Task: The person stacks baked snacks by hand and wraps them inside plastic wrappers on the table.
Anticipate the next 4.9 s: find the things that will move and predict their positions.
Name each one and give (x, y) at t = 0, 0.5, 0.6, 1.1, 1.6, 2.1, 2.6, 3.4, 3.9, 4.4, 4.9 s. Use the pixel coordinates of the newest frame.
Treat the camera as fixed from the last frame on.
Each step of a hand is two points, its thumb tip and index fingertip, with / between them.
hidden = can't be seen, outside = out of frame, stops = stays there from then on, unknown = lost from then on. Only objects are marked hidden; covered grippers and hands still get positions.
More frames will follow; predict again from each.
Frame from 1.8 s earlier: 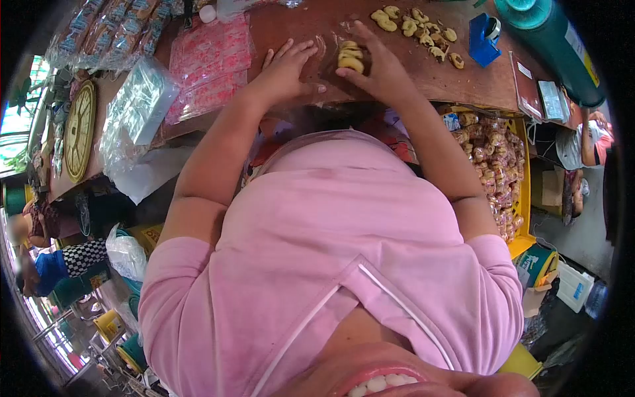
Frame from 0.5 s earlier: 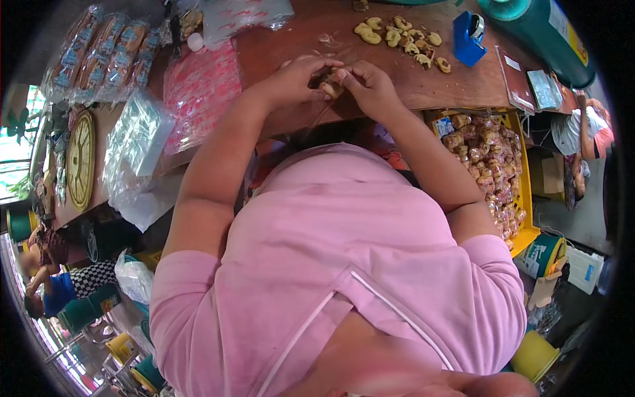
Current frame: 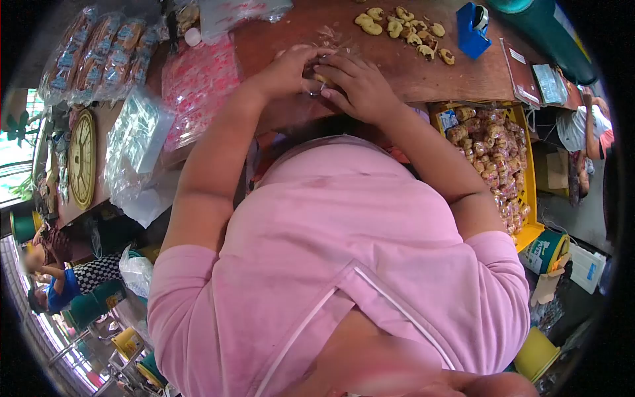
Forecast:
clear plastic wrapper: (319, 79) (304, 77) (300, 74) (305, 62) (300, 68) (300, 69) (306, 52) (313, 74) (325, 73) (329, 84) (331, 78)
left hand: (318, 84)/(332, 51) (291, 76)/(290, 53) (287, 84)/(284, 71) (298, 60)/(297, 54) (295, 75)/(284, 67) (294, 83)/(292, 76) (298, 73)/(299, 60) (315, 86)/(303, 73) (331, 86)/(320, 69) (331, 87)/(324, 71) (334, 94)/(325, 71)
right hand: (326, 91)/(321, 71) (312, 76)/(313, 66) (311, 74)/(313, 65) (307, 72)/(308, 64) (310, 69)/(312, 61) (305, 64)/(307, 57) (309, 70)/(306, 57) (324, 90)/(307, 69) (336, 105)/(328, 68) (342, 95)/(340, 88) (341, 92)/(338, 79)

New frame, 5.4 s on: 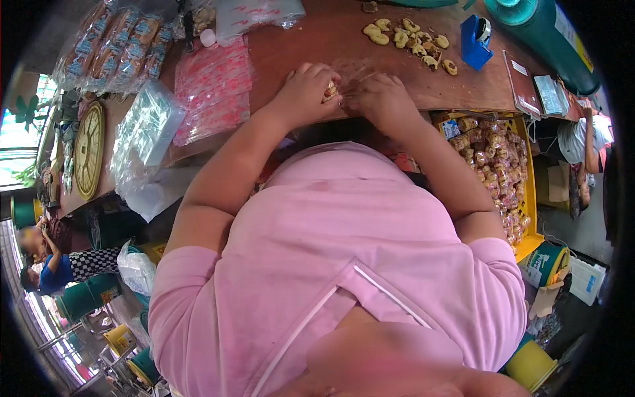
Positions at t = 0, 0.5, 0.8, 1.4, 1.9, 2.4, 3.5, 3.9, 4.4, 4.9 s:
stack of baked biscuits: (329, 91) (331, 90) (333, 90) (333, 92) (331, 93) (327, 97) (338, 105) (339, 105) hidden hidden
clear plastic wrapper: (343, 89) (340, 88) (341, 85) (338, 91) (340, 95) (335, 98) (340, 105) (340, 105) hidden hidden
left hand: (337, 98)/(335, 79) (341, 99)/(331, 79) (339, 101)/(332, 83) (340, 97)/(332, 77) (336, 101)/(330, 86) (333, 103)/(333, 87) (349, 117)/(340, 98) (355, 120)/(342, 101) (363, 102)/(344, 95) (361, 104)/(350, 95)
right hand: (360, 110)/(356, 103) (351, 72)/(342, 57) (341, 72)/(334, 63) (347, 83)/(343, 78) (362, 113)/(355, 96) (354, 116)/(351, 103) (355, 93)/(350, 86) stops

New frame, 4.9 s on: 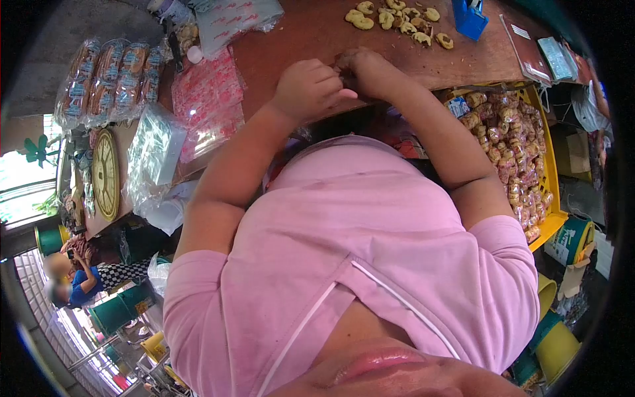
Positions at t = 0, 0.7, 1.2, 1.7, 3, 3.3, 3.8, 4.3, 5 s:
stack of baked biscuits: hidden (350, 81) (360, 51) (328, 46) (415, 77) hidden hidden hidden hidden
clear plastic wrapper: hidden (350, 81) (360, 51) (328, 46) (415, 77) hidden hidden hidden hidden
left hand: (350, 97)/(337, 90) (353, 104)/(364, 67) (378, 62)/(355, 48) (314, 13)/(332, 31) (374, 58)/(386, 65) (322, 11)/(328, 13) (337, 17)/(336, 18) (341, 18)/(343, 19) (343, 18)/(342, 20)
right hand: (348, 83)/(340, 73) (385, 50)/(384, 38) outside/(471, 5) (461, 32)/(464, 35) (410, 97)/(432, 92) (520, 131)/(533, 124) (226, 118)/(226, 89) outside outside

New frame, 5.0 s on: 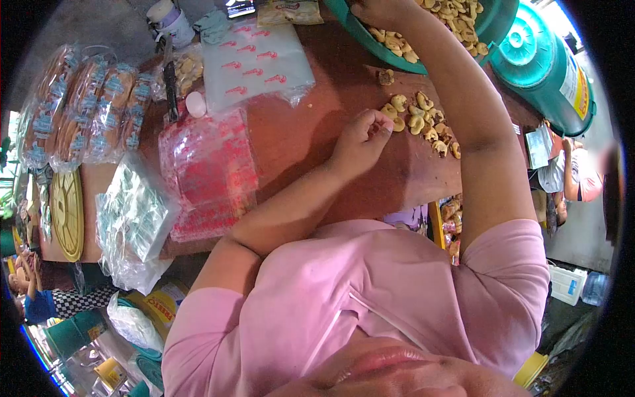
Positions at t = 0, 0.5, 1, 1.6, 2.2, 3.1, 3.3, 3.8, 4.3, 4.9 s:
handful of baked biscuits: hidden hidden (380, 23) (398, 87) (389, 90) stops
left hand: (391, 127)/(387, 125) (392, 130)/(387, 127) (392, 130)/(387, 126) (390, 125)/(387, 124) (358, 96)/(360, 98) (396, 134)/(397, 131) (373, 108)/(370, 100) (261, 30)/(245, 10) (243, 12)/outside (235, 17)/outside
right hand: (359, 2)/outside (362, 13)/(363, 2) (386, 48)/(385, 36) (406, 92)/(404, 74) (406, 87)/(404, 73) (392, 105)/(398, 80) (364, 135)/(367, 112) stops

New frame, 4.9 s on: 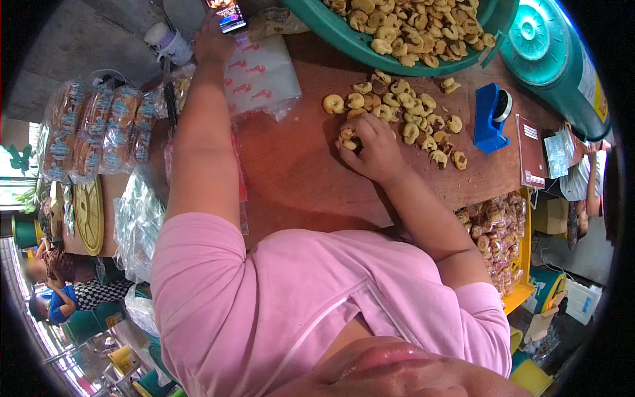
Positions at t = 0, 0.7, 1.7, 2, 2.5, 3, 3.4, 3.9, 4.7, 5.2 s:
stack of baked biscuits: (348, 138) (348, 136) (347, 135) (340, 160) (346, 154) (343, 162) (343, 162) (344, 167) (352, 175) (340, 190)
round baked biscuit: hidden hidden (357, 112) (357, 112) (357, 112) (356, 120) (373, 165) (373, 176) (358, 180) hidden
left hand: (227, 33)/(219, 12) (234, 26)/(225, 0) (272, 83)/(268, 72) (309, 131)/(308, 122) (305, 122)/(306, 116) (306, 120)/(307, 115) (307, 119)/(309, 114) (308, 118)/(310, 116) (309, 120)/(312, 117) (313, 122)/(315, 118)
right hand: (344, 146)/(349, 128) (345, 145)/(351, 126) (343, 143)/(349, 129) (329, 172)/(335, 154) (348, 173)/(357, 159) (353, 120)/(360, 106) (383, 159)/(378, 144) (353, 162)/(346, 148) (361, 190)/(360, 164) (344, 205)/(341, 180)

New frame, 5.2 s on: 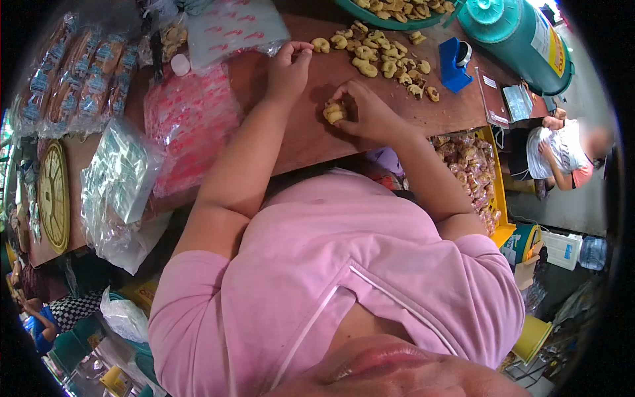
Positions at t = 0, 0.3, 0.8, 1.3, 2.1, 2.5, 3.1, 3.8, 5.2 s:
stack of baked biscuits: (334, 112) (332, 87) (331, 92) (327, 86) (330, 89) (327, 84) (320, 78) (315, 78) (385, 91)
round baked biscuit: hidden hidden hidden (363, 55) (346, 60) (329, 74) (320, 68) (314, 70) hidden
round baked biscuit: (320, 45) (320, 45) (320, 45) (320, 45) (320, 45) (320, 45) (322, 52) (317, 64) (387, 93)
left hand: (309, 50)/(309, 49) (320, 55)/(348, 73) (321, 55)/(339, 78) (316, 52)/(336, 72) (323, 51)/(337, 69) (315, 48)/(337, 73) (303, 42)/(323, 57) (300, 41)/(328, 58) (205, 118)/(197, 118)
right hand: (341, 122)/(338, 98) (337, 103)/(339, 76) (331, 99)/(335, 81) (368, 63)/(373, 52) (350, 56)/(348, 48) (338, 52)/(335, 46) (326, 57)/(325, 47) (313, 96)/(318, 50) (382, 103)/(388, 75)

